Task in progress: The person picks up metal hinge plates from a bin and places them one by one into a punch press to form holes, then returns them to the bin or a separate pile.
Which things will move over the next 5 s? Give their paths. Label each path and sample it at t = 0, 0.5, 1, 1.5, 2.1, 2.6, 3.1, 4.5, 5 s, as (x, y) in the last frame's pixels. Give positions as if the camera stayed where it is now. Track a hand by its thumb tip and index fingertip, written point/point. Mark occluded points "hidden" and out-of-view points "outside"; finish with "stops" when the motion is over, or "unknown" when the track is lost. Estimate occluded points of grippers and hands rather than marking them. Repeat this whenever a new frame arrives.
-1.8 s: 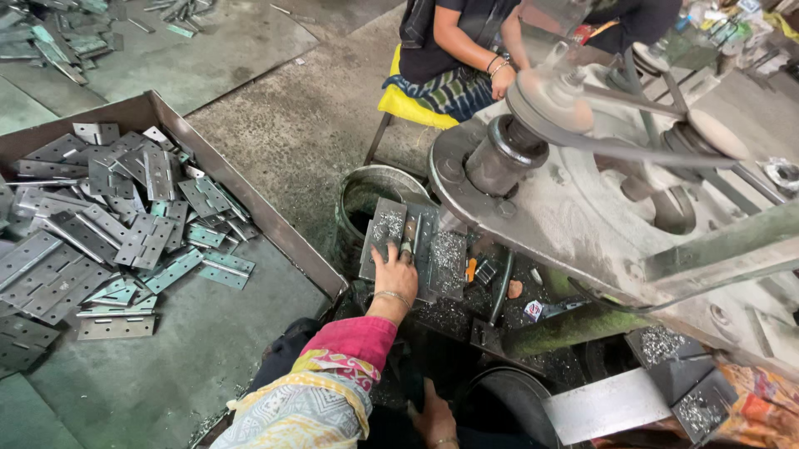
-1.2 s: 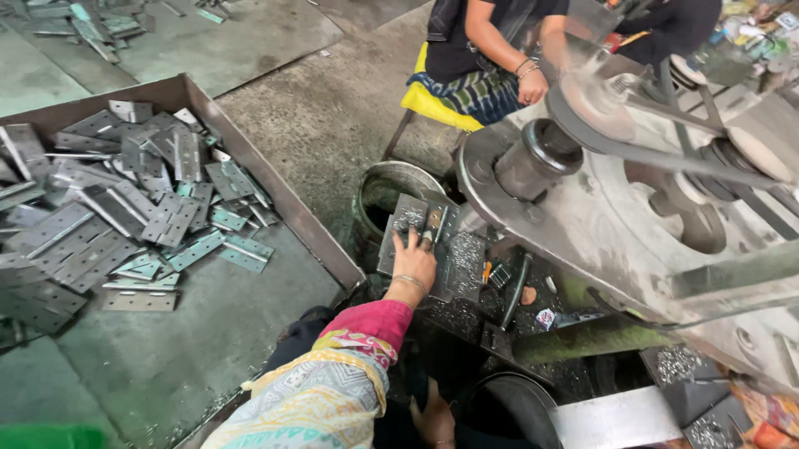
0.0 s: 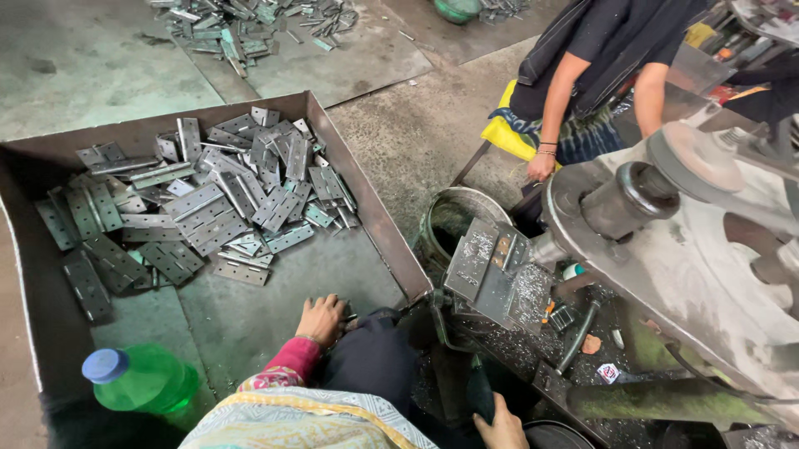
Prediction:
steel hinge: (342, 319) (333, 318) (489, 285) (499, 277) (503, 262) (502, 251) (500, 259) (493, 280) (498, 286)
dark press lever handle: (479, 389) (470, 390) (471, 391) (474, 387) (451, 401) (455, 403) (455, 409) (471, 390) (473, 393)
left hand: (338, 323)/(342, 306) (334, 317)/(338, 285) (478, 269)/(480, 242) (475, 308)/(476, 298) (478, 300)/(478, 290) (484, 287)/(483, 279) (485, 278)/(483, 273) (474, 315)/(472, 306) (482, 320)/(481, 309)
right hand: (474, 414)/(492, 389) (468, 415)/(486, 390) (466, 417)/(486, 392) (468, 411)/(489, 386) (446, 417)/(467, 397) (448, 419)/(471, 399) (445, 428)/(470, 404) (467, 413)/(488, 389) (467, 413)/(490, 391)

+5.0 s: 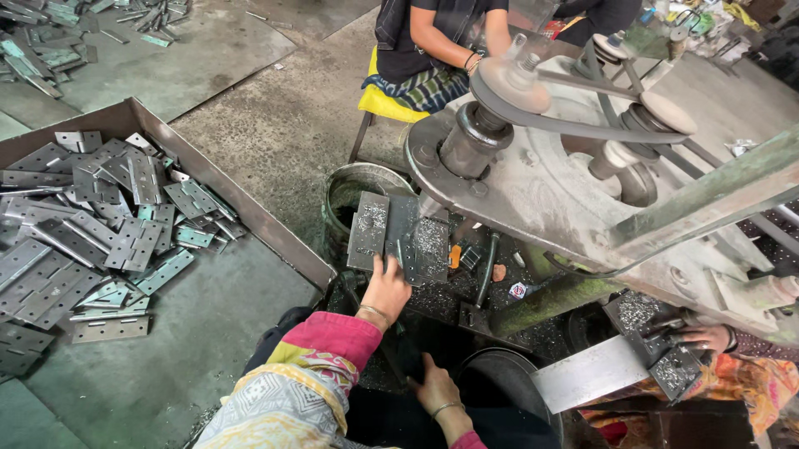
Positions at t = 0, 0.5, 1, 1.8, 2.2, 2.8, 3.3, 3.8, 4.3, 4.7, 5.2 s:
steel hinge: (399, 254) (428, 275) (401, 260) (398, 247) (403, 241) (400, 227) (400, 224) (409, 220) stops
steel hinge: (110, 329) (110, 329) (110, 329) (110, 329) (110, 329) (110, 329) (110, 329) (110, 329) (112, 316) (116, 319) (180, 348)
dark press lever handle: (411, 360) hidden hidden (401, 371) (401, 380) (399, 377) (402, 374) (425, 364) (431, 352) (431, 350) (426, 347)
left hand: (397, 291)/(395, 281) (407, 262)/(407, 251) (394, 279)/(392, 265) (391, 274)/(389, 267) (394, 262)/(393, 255) (392, 252)/(391, 248) (399, 257)/(390, 248) (376, 239)/(363, 228) (160, 317)/(144, 296) (185, 323)/(162, 302) (270, 333)/(257, 321)
right hand: (409, 380)/(426, 353) (437, 296)/(447, 280) (409, 303)/(404, 274) (400, 387)/(415, 352) (397, 395)/(413, 365) (397, 394)/(414, 368) (399, 397)/(415, 366) (422, 385)/(435, 351) (427, 373)/(435, 338) stops

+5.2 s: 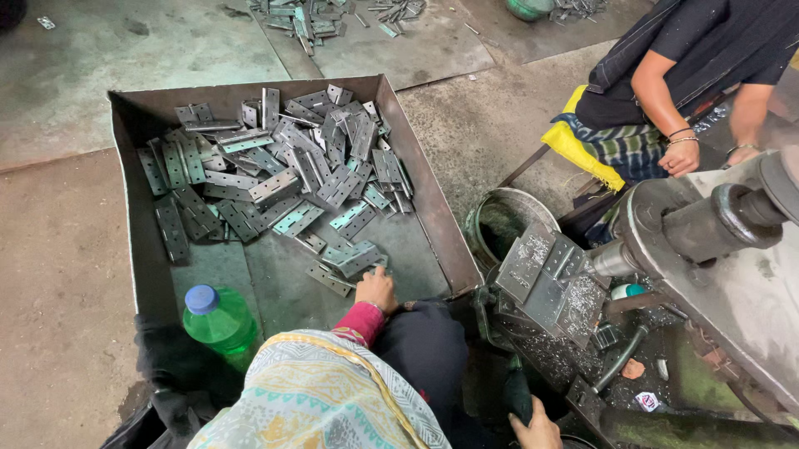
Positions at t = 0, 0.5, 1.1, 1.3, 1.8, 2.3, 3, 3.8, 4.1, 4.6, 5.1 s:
steel hinge: hidden hidden hidden hidden (387, 232) (495, 263) (546, 295) (561, 269) (564, 267) (565, 264) (558, 272)
steel hinge: (297, 220) (311, 213) (346, 251) (347, 250) (353, 254) stops
dark press lever handle: (517, 393) (520, 396) (516, 394) (516, 395) (516, 394) (515, 395) (516, 398) (509, 403) (493, 399) (490, 405) (491, 417)
left hand: (389, 300)/(382, 284) (311, 233)/(300, 216) (386, 274)/(384, 265) (388, 261)/(388, 258) (390, 236)/(391, 235) (480, 250)/(490, 242) (533, 326)/(532, 318) (536, 308)/(534, 303) (535, 310)/(534, 301) (537, 305)/(535, 300) (540, 295)/(537, 292)
right hand: (508, 411)/(532, 386) (507, 415)/(531, 385) (507, 417)/(530, 391) (506, 416)/(530, 394) (505, 416)/(529, 393) (506, 419)/(528, 396) (503, 421)/(528, 398) (496, 426)/(520, 405) (480, 421)/(502, 404) (476, 419)/(504, 403) (475, 435)/(505, 418)

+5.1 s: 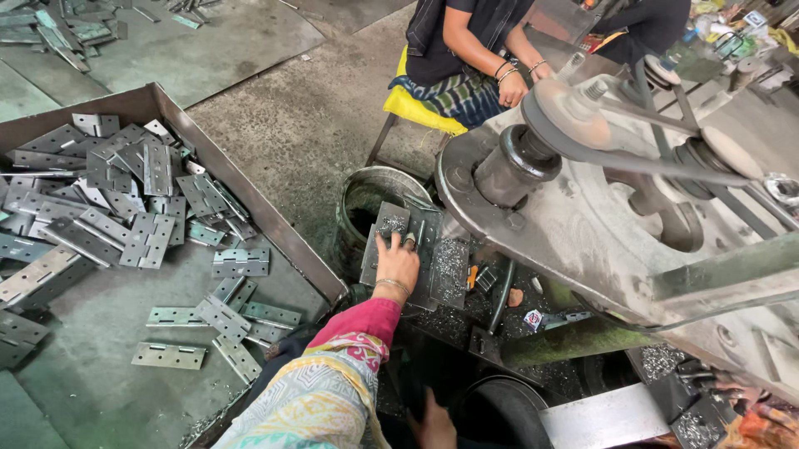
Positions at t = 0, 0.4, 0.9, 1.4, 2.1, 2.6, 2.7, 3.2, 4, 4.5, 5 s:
steel hinge: (421, 234) (426, 233) (421, 231) (421, 234) (424, 261) (413, 275) (416, 278) (447, 286) (417, 261) (417, 253) (421, 243)
dark press lever handle: (413, 393) (417, 380) (411, 383) (407, 387) (431, 361) (415, 371) (416, 371) (421, 366) (427, 359) (410, 377) (410, 382)
left hand: (411, 263)/(410, 260) (418, 265)/(413, 257) (411, 259)/(406, 255) (414, 265)/(412, 252) (417, 305)/(412, 295) (403, 305)/(404, 299) (407, 301)/(410, 290) (415, 278)/(420, 267) (413, 289)/(408, 281) (411, 282)/(409, 273) (411, 273)/(409, 266)
right hand: (405, 416)/(428, 385) (412, 401)/(432, 373) (406, 401)/(426, 372) (401, 403)/(421, 366) (431, 393)/(448, 362) (413, 393)/(426, 363) (408, 386)/(421, 356) (458, 303)/(463, 296) (430, 374)/(441, 340) (407, 398)/(426, 371) (407, 397)/(425, 364)

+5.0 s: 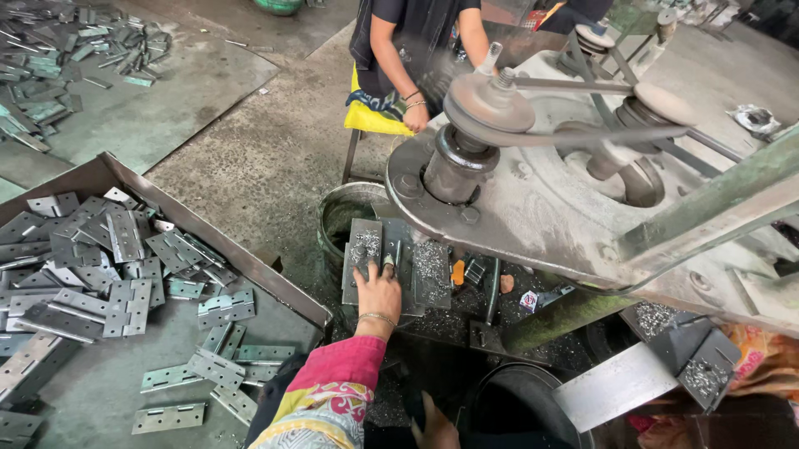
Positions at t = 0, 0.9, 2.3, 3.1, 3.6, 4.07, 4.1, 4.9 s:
steel hinge: (397, 257) (394, 248) (396, 239) stops
steel hinge: (216, 369) (216, 369) (216, 369) (277, 312) (410, 285) (395, 284) (395, 284) (397, 269)
dark press lever handle: (412, 397) (416, 388) (427, 381) (424, 380) (422, 381) (418, 385) (419, 385) (416, 391)
left hand: (390, 289)/(389, 282) (394, 290)/(390, 282) (314, 294)/(304, 279) (266, 320)/(281, 303) (402, 298)/(416, 288) (389, 326)/(398, 302) (389, 321)/(398, 302) (395, 301)/(391, 293)
right hand: (412, 412)/(424, 376) (420, 420)/(433, 384) (429, 403)/(438, 373) (429, 403)/(437, 371) (428, 413)/(437, 376) (421, 411)/(431, 376) stops

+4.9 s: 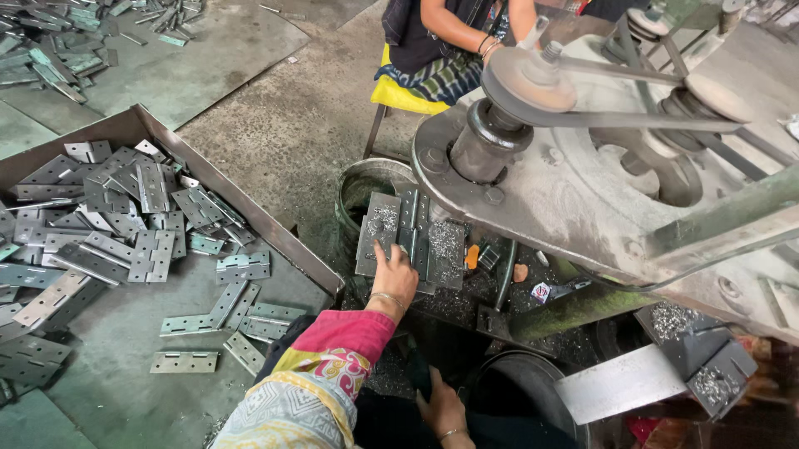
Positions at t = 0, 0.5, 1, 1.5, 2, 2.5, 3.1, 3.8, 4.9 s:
steel hinge: (413, 249) (412, 238) (408, 232) (410, 227) (410, 225) (409, 225) (412, 234) (409, 230) (413, 257)
left hand: (407, 282)/(404, 275) (414, 285)/(408, 278) (415, 292)/(409, 285) (414, 282)/(411, 273) (413, 280)/(409, 274) (408, 276)/(406, 273) (408, 262)/(406, 259) (410, 266)/(405, 262) (406, 297)/(404, 289)

